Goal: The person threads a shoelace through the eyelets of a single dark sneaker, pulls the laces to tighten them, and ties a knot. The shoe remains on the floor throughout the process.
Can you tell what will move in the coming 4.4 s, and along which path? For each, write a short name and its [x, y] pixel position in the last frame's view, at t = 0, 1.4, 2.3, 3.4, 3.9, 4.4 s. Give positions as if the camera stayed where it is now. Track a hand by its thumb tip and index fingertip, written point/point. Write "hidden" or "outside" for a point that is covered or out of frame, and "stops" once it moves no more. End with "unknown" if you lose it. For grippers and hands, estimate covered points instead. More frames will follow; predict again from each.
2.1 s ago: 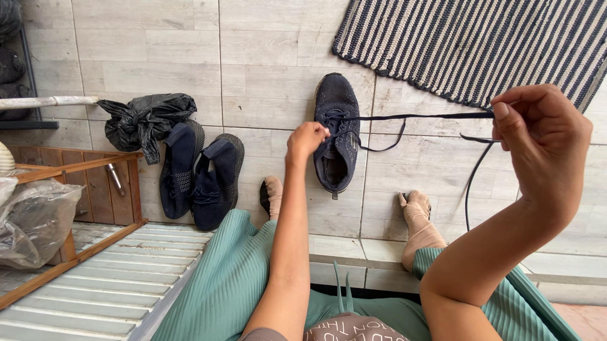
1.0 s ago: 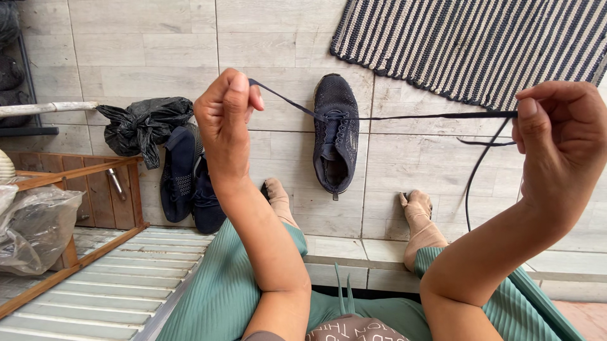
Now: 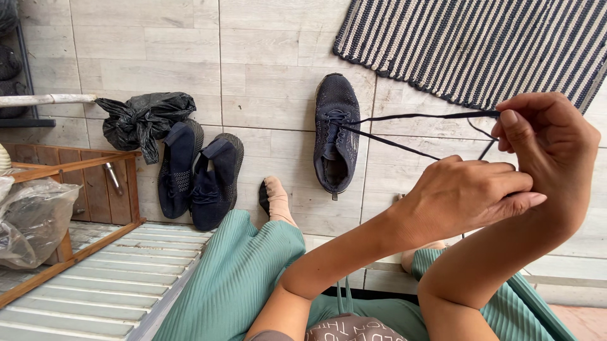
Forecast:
dark navy shoelace: [398, 117] [407, 117] [385, 74] [362, 93] [394, 111] [417, 135]
left hand: [540, 204]/[509, 196] [325, 117]/[320, 116] [363, 141]/[355, 131] [331, 121]/[330, 119] [330, 115]/[328, 115] [329, 124]/[323, 109]
right hand: [508, 107]/[507, 108] [542, 104]/[540, 109] [439, 65]/[460, 20] [355, 133]/[367, 119] [505, 78]/[499, 78] outside

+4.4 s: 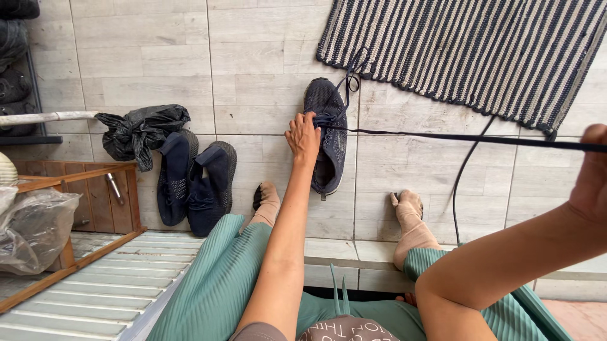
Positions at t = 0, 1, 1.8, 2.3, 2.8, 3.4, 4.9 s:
dark navy shoelace: [398, 134] [348, 101] [361, 100] [365, 96] [332, 99] [350, 96] [355, 102]
left hand: [319, 129]/[312, 114] [309, 133]/[306, 127] [319, 124]/[313, 120] [342, 92]/[356, 109] [257, 73]/[275, 88] [333, 133]/[326, 137] [340, 134]/[340, 129]
right hand: outside/[598, 158] [326, 133]/[328, 125] [440, 59]/[433, 85] [406, 82]/[397, 92] [381, 115]/[382, 126] [357, 119]/[358, 120] [349, 128]/[351, 128]

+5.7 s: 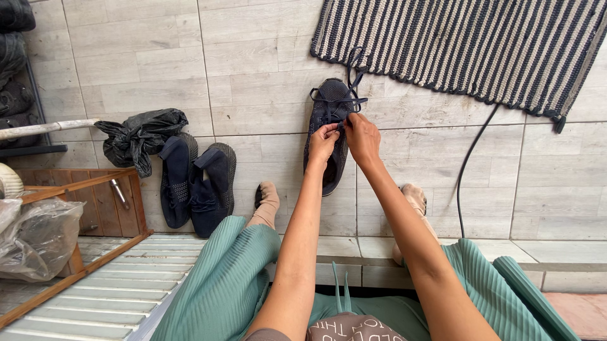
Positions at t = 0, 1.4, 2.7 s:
dark navy shoelace: [351, 99] [352, 107] [338, 114]
left hand: [339, 131]/[339, 125] [331, 136]/[332, 135] [315, 117]/[316, 121]
right hand: [346, 124]/[349, 123] [330, 141]/[353, 126] [345, 121]/[367, 96]

